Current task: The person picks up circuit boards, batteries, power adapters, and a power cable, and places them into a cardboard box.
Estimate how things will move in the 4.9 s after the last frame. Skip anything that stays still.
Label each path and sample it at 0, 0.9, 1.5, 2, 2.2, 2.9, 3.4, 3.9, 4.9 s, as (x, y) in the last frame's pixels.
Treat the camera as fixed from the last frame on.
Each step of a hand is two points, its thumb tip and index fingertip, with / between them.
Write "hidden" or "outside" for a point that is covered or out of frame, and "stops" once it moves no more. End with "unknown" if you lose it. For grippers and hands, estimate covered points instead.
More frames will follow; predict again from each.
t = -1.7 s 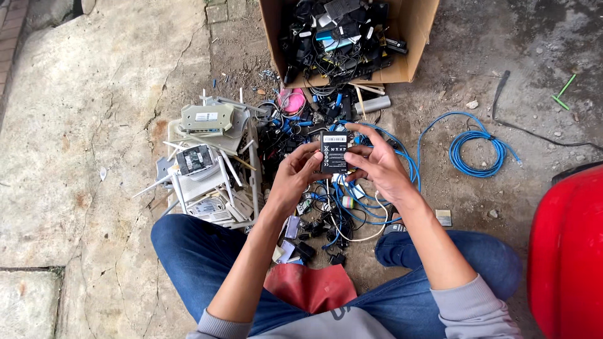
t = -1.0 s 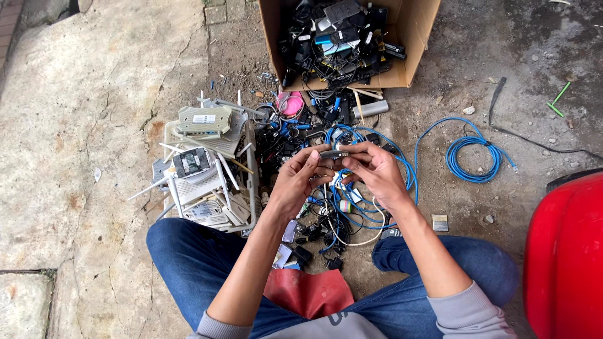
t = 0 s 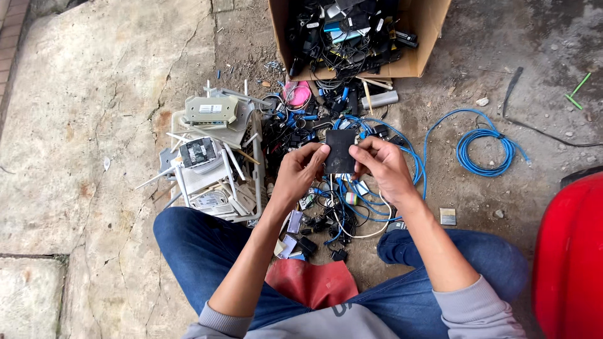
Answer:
flat black phone battery: (339, 152) (323, 139) (304, 65) hidden hidden hidden hidden hidden hidden
flat black phone battery: hidden hidden hidden hidden hidden (319, 137) (311, 120) (315, 122) (348, 126)
left hand: (328, 147)/(333, 152) (304, 147)/(312, 150) (278, 157)/(285, 161) (269, 162)/(276, 169) (269, 165)/(276, 169) (275, 163)/(280, 166) (280, 154)/(284, 155) (318, 131)/(317, 117) (340, 133)/(337, 120)
right hand: (351, 149)/(352, 155) (332, 141)/(330, 140) (308, 67)/(310, 69) (318, 49)/(317, 46) (315, 70)/(313, 70) (324, 130)/(322, 126) (318, 121)/(317, 118) (325, 119)/(321, 113) (357, 134)/(360, 122)

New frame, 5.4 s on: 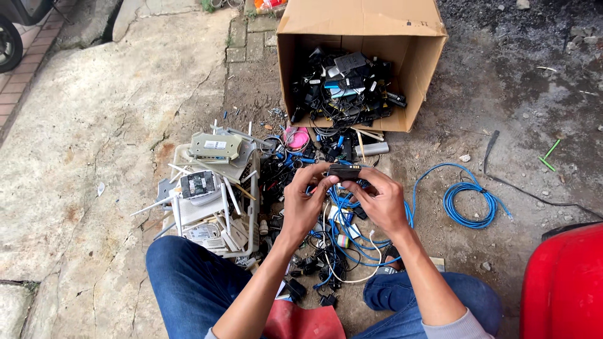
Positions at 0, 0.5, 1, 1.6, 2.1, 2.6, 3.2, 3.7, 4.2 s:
flat black phone battery: (345, 171) (346, 174) (355, 169) (350, 164) (343, 167) (338, 178) (305, 148) (307, 85) hidden
left hand: (335, 176)/(334, 164) (337, 178)/(336, 167) (336, 175)/(333, 163) (332, 172)/(325, 154) (327, 175)/(317, 151) (318, 176)/(322, 173) (274, 184)/(280, 183) (252, 239)/(268, 247) (262, 232)/(269, 233)
right hand: (346, 181)/(346, 174) (348, 180)/(348, 171) (356, 177)/(361, 166) (358, 173)/(357, 163) (356, 169)/(355, 154) (343, 182)/(340, 169) (311, 152)/(309, 154) (311, 88)/(311, 93) (323, 108)/(324, 108)

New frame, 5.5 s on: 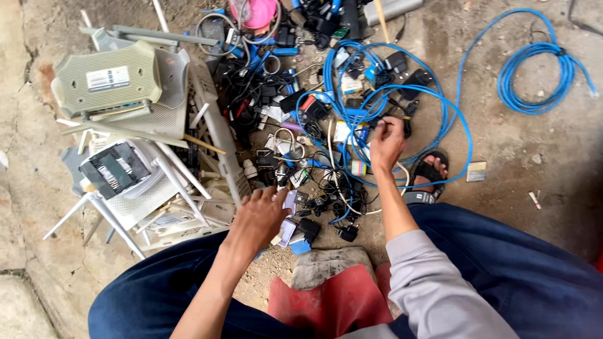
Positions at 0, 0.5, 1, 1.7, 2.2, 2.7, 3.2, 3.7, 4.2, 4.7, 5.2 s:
black power adapter with bundled cord: (316, 110) (314, 115) (350, 133) (410, 163) (414, 176) (413, 178) (384, 188) (382, 204) (394, 196) (419, 212) (440, 212)
left hand: (287, 215)/(285, 196) (292, 219)/(288, 197) (301, 196)/(296, 171) (359, 218)/(363, 190) (340, 228)/(372, 201) (344, 228)/(367, 191) (337, 249)/(354, 211) (345, 273)/(362, 230) (352, 285)/(336, 239) (381, 324)/(369, 275) (401, 328)/(385, 260)
right hand: (382, 124)/(382, 122) (319, 131)/(311, 108) (341, 134)/(357, 118) (414, 175)/(407, 146) (421, 174)/(408, 142) (462, 200)/(423, 136) (417, 196)/(390, 162) (415, 207)/(388, 182) (433, 226)/(401, 165) (449, 216)/(426, 187) (476, 215)/(451, 193)

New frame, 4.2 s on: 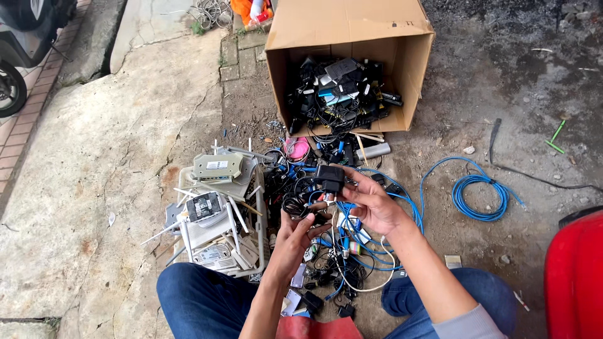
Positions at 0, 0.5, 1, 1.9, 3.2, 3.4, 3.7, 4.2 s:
black power adapter with bundled cord: (330, 178) (334, 177) (340, 175) (346, 167) (331, 195) (333, 196) (336, 200) (330, 192)
left hand: (312, 215)/(308, 198) (317, 213)/(316, 200) (325, 216)/(323, 196) (307, 205)/(295, 197) (324, 203)/(309, 195) (332, 205)/(318, 188) (336, 210)/(335, 195) (310, 199)/(306, 189)
right hand: (344, 189)/(335, 171) (348, 183)/(343, 178) (353, 178)/(349, 176) (360, 169)/(354, 156) (326, 202)/(334, 191) (335, 192)/(331, 185) (337, 202)/(335, 192) (331, 206)/(334, 185)

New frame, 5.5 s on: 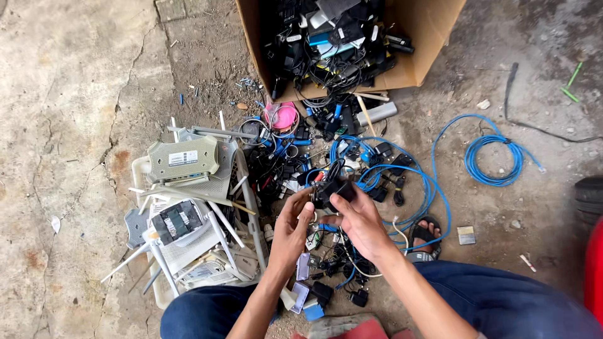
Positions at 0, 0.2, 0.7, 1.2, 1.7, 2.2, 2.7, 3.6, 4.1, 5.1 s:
black power adapter with bundled cord: (336, 191) (316, 171) hidden hidden hidden hidden hidden hidden hidden hidden
coiled black power cable: hidden hidden (273, 173) (273, 173) (273, 173) (276, 179) (281, 225) (302, 199) (299, 197) (302, 194)
left hand: (312, 205)/(312, 190) (292, 201)/(291, 185) (257, 224)/(252, 211) (247, 213)/(245, 202) (205, 217)/(204, 209) (179, 232)/(180, 225) (199, 212)/(201, 203) (274, 185)/(277, 165) (286, 190)/(278, 162) (267, 176)/(284, 165)
right hand: (329, 195)/(327, 180) (315, 172)/(311, 162) (287, 68)/(283, 73) unknown

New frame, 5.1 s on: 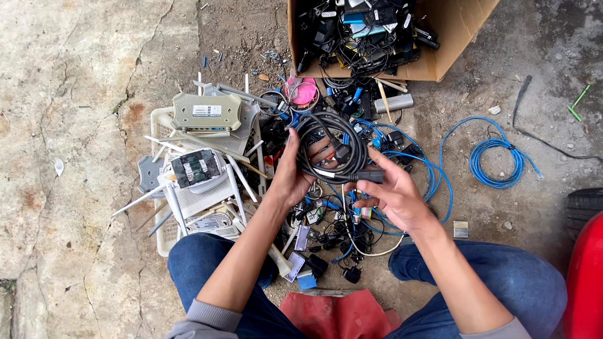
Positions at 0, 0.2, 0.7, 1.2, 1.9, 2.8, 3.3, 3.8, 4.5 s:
coiled black power cable: (330, 147) (329, 155) (323, 166) (320, 167) (322, 165) (342, 139) (368, 160) (383, 168) (367, 191)
left hand: (293, 131)/(309, 126) (296, 137)/(330, 143) (302, 134)/(337, 144) (302, 133)/(334, 145) (304, 136)/(333, 155) (305, 142)/(329, 131) (340, 151)/(345, 153) (361, 158)/(357, 159) (351, 176)/(318, 148)
right hand: (356, 185)/(355, 149) (334, 192)/(351, 151) (316, 210)/(342, 170) (314, 212)/(341, 171) (315, 207)/(342, 165) (373, 156)/(375, 128) (418, 149)/(402, 157) (431, 153)/(419, 157) (404, 206)/(394, 175)

